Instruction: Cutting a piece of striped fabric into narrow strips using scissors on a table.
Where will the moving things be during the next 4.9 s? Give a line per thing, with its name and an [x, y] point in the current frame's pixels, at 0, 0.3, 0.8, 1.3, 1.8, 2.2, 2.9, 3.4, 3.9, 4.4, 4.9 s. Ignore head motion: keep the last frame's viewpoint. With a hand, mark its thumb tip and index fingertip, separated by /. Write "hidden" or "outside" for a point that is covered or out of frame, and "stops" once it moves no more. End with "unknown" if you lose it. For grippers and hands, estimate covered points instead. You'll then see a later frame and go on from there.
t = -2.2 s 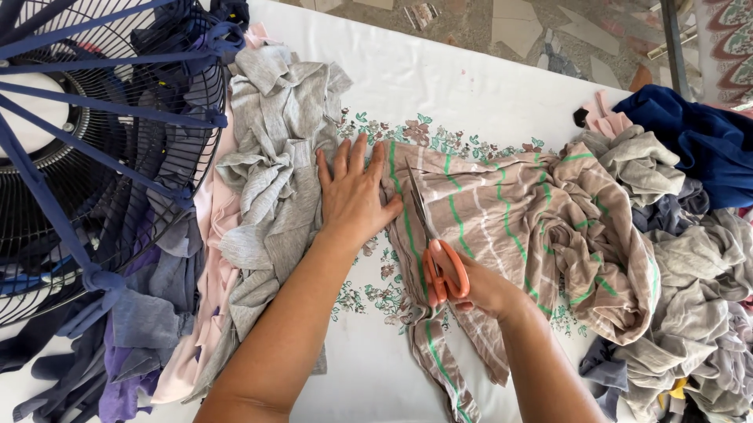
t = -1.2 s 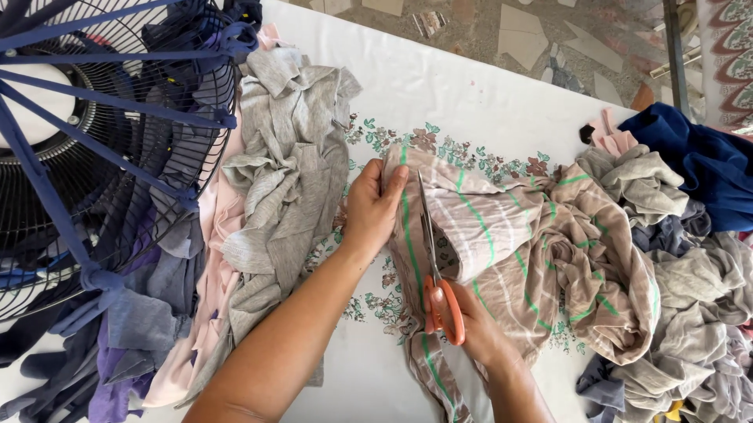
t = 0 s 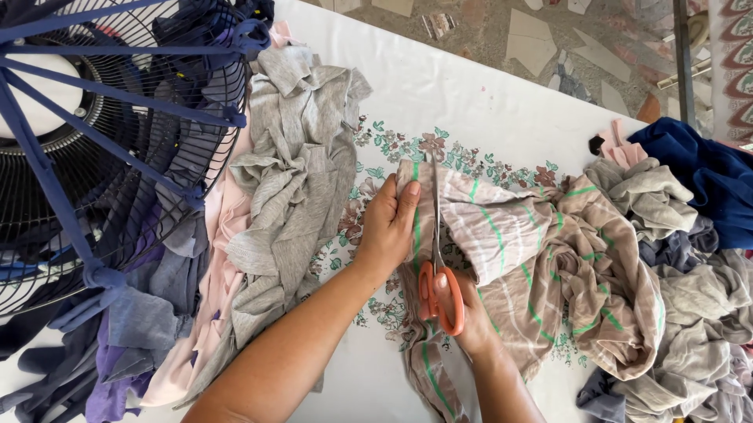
orange-handled scissors: [438, 261] [434, 248] [440, 236] [452, 216] [490, 212] [546, 215] [548, 207] [536, 202] [548, 196] [471, 236] [454, 257]
large beige striped fabric: [551, 261] [550, 266] [551, 265] [581, 262] stops
beige fabric strip with green stripe: [416, 311] [420, 311] [421, 309] [422, 299] [416, 290] [408, 279] [417, 261] [408, 246] [400, 228] [398, 207] [389, 205]
left hand: [416, 185]/[419, 194] [420, 190]/[423, 200] [420, 191]/[425, 202] [423, 197]/[424, 203] [443, 224]/[444, 221] [444, 260]/[444, 240] [413, 195]/[393, 201] [403, 179]/[401, 153] [416, 336]/[440, 324] [388, 159]/[392, 150] [372, 153]/[379, 141]
right hand: [442, 274]/[423, 296] [441, 262]/[411, 279] [442, 254]/[423, 276] [460, 229]/[439, 252] [450, 242]/[465, 251] [494, 225]/[513, 205] [512, 221]/[519, 208] [491, 220]/[493, 216] [518, 210]/[513, 203] [502, 281]/[465, 277] [493, 308]/[467, 305]

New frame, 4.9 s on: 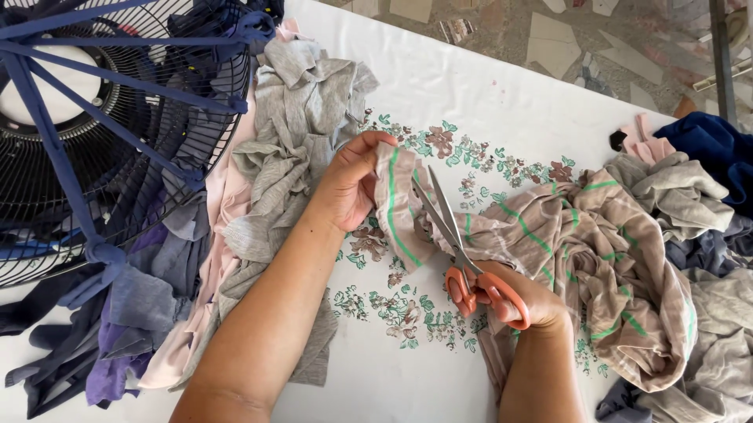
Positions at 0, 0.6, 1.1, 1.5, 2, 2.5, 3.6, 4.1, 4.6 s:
orange-handled scissors: [462, 258] [469, 238] [465, 234] [461, 226] [453, 228] [462, 223] [444, 229] [449, 228] [455, 225]
beige fabric strip with green stripe: [398, 206] [422, 206] [415, 190] [422, 193] [418, 193] [423, 189] [412, 195] [411, 195] [415, 205]
left hand: [381, 155]/[388, 143] [415, 177]/[415, 176] [413, 172]/[416, 176] [433, 191]/[432, 186] [424, 176]/[426, 182] [419, 178]/[414, 182] [429, 177]/[424, 179] [428, 175]/[424, 177] [441, 202]/[441, 196]
right hand: [499, 310]/[476, 309] [506, 292]/[472, 294] [507, 279]/[468, 290] [482, 258]/[461, 266] [485, 273]/[450, 285] [489, 264]/[438, 272] [475, 278]/[422, 271] [480, 269]/[452, 283] [484, 258]/[449, 275]

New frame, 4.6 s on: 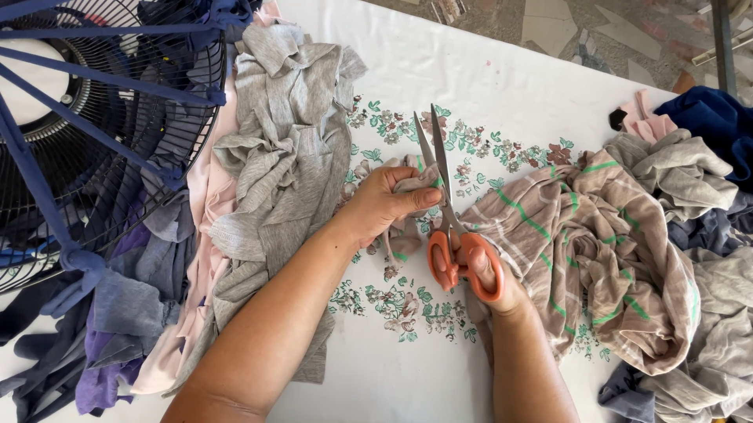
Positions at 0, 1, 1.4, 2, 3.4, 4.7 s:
orange-handled scissors: [451, 221] [532, 204] [406, 225] [415, 30] [591, 289] [538, 274]
large beige striped fabric: [584, 249] [584, 249] [584, 249] [584, 249] [526, 256] [529, 234]
beige fabric strip with green stripe: [409, 200] [425, 238] [374, 278] [337, 203] [348, 221] [348, 221]
left hand: [436, 197]/[435, 189] [411, 285]/[406, 273] [355, 389]/[352, 375] [310, 403]/[311, 383] [495, 227]/[486, 184] [426, 347]/[425, 334]
right hand: [481, 257]/[445, 272] [469, 238]/[475, 236] [399, 249]/[420, 238] [377, 60]/[390, 50] [557, 320]/[540, 311] [522, 304]/[525, 298]

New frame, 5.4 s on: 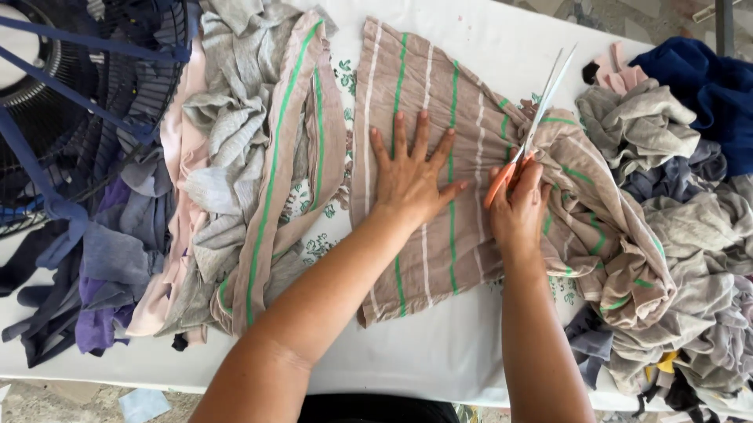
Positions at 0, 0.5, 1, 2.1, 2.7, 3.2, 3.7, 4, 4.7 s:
orange-handled scissors: [521, 155] [537, 156] [457, 318] [436, 345] [433, 330] [429, 307] [423, 275] [424, 270] [422, 221]
large beige striped fabric: [488, 188] [499, 175] [504, 144] stops
left hand: [469, 187]/[452, 130] [472, 175]/[457, 125] [404, 323]/[405, 298] [401, 305]/[409, 297] [406, 311]/[409, 303] [405, 313]/[407, 307] [400, 315]/[409, 308] [402, 313]/[409, 310] [407, 316]/[409, 312]
right hand: [499, 173]/[516, 166] [511, 177]/[525, 170] [467, 335]/[461, 360] [430, 354]/[434, 384] [429, 341]/[435, 378] [426, 320]/[434, 355] [422, 282]/[425, 324] [420, 274]/[424, 316] [418, 222]/[419, 264]

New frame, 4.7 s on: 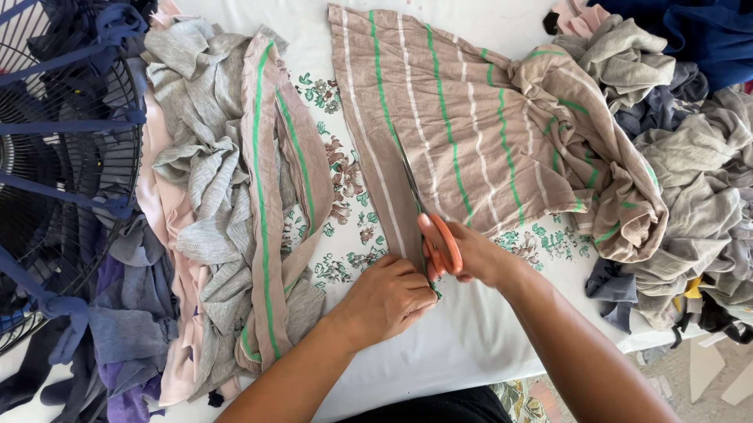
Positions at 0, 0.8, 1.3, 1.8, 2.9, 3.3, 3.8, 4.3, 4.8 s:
orange-handled scissors: [422, 211] [405, 161] [397, 128] [391, 95] [388, 62] [387, 48] [384, 38] [424, 74] [488, 222]
left hand: [427, 308]/[429, 304] [427, 315]/[427, 309] [431, 318]/[427, 314] [433, 325]/[428, 319] [414, 279]/[412, 274] [414, 289]/[410, 281] [414, 290]/[409, 283] [399, 257]/[400, 244] [397, 285]/[394, 253]
right hand: [419, 214]/[428, 254] [403, 161]/[414, 208] [394, 125]/[404, 178] [391, 89]/[399, 144] [387, 57]/[397, 119] [387, 38]/[395, 104] [382, 31]/[393, 95] [432, 81]/[406, 118] [505, 260]/[481, 254]

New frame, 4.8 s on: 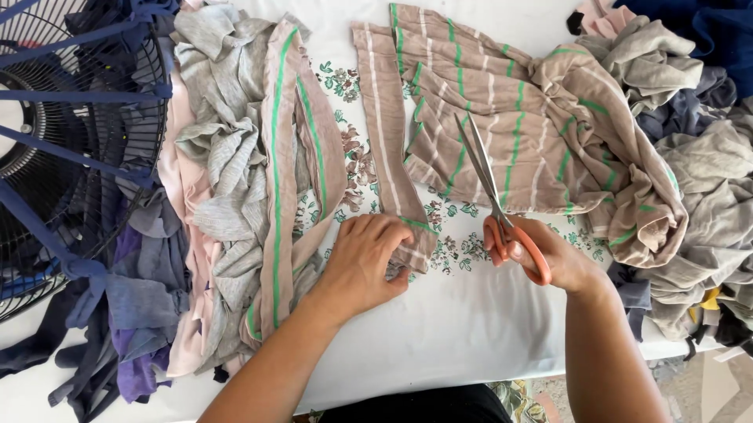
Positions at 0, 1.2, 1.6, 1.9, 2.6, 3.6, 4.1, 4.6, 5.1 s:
orange-handled scissors: [499, 216] [511, 294] [513, 298] [490, 293] [488, 279] [473, 278] [520, 214] [559, 157] [523, 164]
large beige striped fabric: [539, 135] [539, 135] [539, 135] [539, 135] [539, 135] [539, 135] [539, 135] [539, 135] [553, 142]
beige fabric strip with white stripe: [389, 153] [388, 157] [390, 156] [390, 156] [390, 161] [392, 161] [392, 156] [361, 193] [323, 59]
left hand: [405, 275]/[403, 243] [374, 220]/[376, 212] [380, 224]/[384, 220] [392, 230]/[414, 235] [403, 264]/[420, 237] [413, 250]/[403, 256] [389, 246]/[384, 222] [372, 219]/[353, 194] [348, 105]/[326, 57]
right hand: [514, 253]/[490, 248] [551, 348]/[531, 321] [548, 350]/[530, 323] [538, 344]/[497, 322] [547, 320]/[487, 320] [511, 315]/[487, 319] [533, 255]/[499, 260] [548, 189]/[512, 185] [508, 185]/[497, 183]

